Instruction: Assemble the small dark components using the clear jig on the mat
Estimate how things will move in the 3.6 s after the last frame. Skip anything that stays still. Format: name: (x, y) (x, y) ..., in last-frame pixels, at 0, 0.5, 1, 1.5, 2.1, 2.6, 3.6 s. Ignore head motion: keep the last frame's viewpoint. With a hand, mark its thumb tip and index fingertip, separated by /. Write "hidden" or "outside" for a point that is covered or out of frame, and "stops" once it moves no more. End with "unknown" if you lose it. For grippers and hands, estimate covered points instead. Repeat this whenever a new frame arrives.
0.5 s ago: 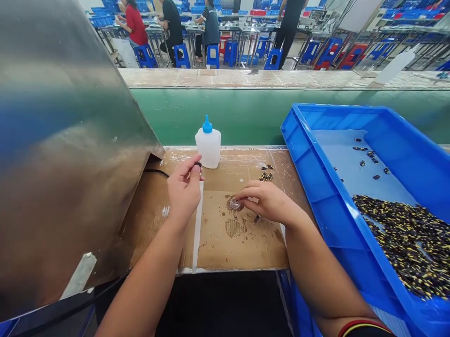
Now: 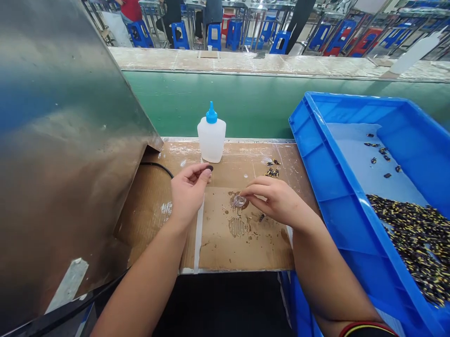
small dark oval shell: (210, 168) (211, 175) (211, 178) (222, 185) (224, 186) (226, 187) (233, 179)
small black and yellow component: (238, 197) (242, 193) (245, 188) (231, 188) (231, 189) (231, 189) (236, 180)
left hand: (211, 169)/(208, 164) (216, 174)/(207, 179) (211, 179)/(206, 180) (223, 188)/(215, 186) (226, 190)/(217, 188) (227, 190)/(220, 188) (229, 189)/(231, 183)
right hand: (247, 195)/(240, 198) (248, 191)/(243, 193) (251, 187)/(247, 187) (235, 197)/(233, 192) (234, 197)/(232, 191) (235, 196)/(234, 192) (243, 186)/(239, 183)

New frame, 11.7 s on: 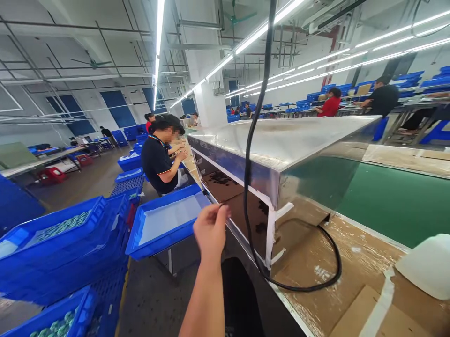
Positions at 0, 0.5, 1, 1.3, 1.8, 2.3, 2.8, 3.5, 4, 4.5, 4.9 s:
small dark oval shell: (224, 205) outside outside outside outside outside outside outside outside outside outside
left hand: (227, 209)/(228, 210) outside outside outside outside outside outside outside outside outside outside

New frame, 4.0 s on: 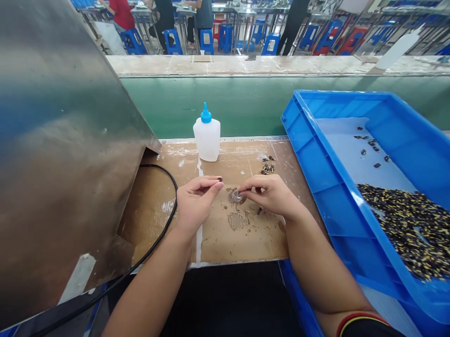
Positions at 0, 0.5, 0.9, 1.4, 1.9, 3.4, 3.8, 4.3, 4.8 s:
small dark oval shell: (219, 179) (218, 177) (216, 177) (217, 178) (219, 183) (225, 186) (227, 186) (228, 185) (230, 183)
small black and yellow component: (238, 194) (237, 194) (242, 187) (244, 185) (238, 184) (230, 188) (231, 188) (231, 187) (233, 184)
left hand: (222, 183)/(219, 183) (221, 181)/(217, 182) (219, 181)/(213, 181) (220, 182)/(214, 181) (221, 184)/(214, 188) (228, 188)/(222, 189) (229, 189)/(223, 189) (230, 190)/(226, 189) (231, 190)/(230, 186)
right hand: (243, 191)/(239, 193) (242, 191)/(238, 194) (243, 186)/(241, 187) (244, 184)/(243, 186) (241, 190)/(239, 182) (236, 192)/(232, 189) (237, 193)/(233, 191) (236, 192)/(232, 191) (238, 189)/(234, 187)

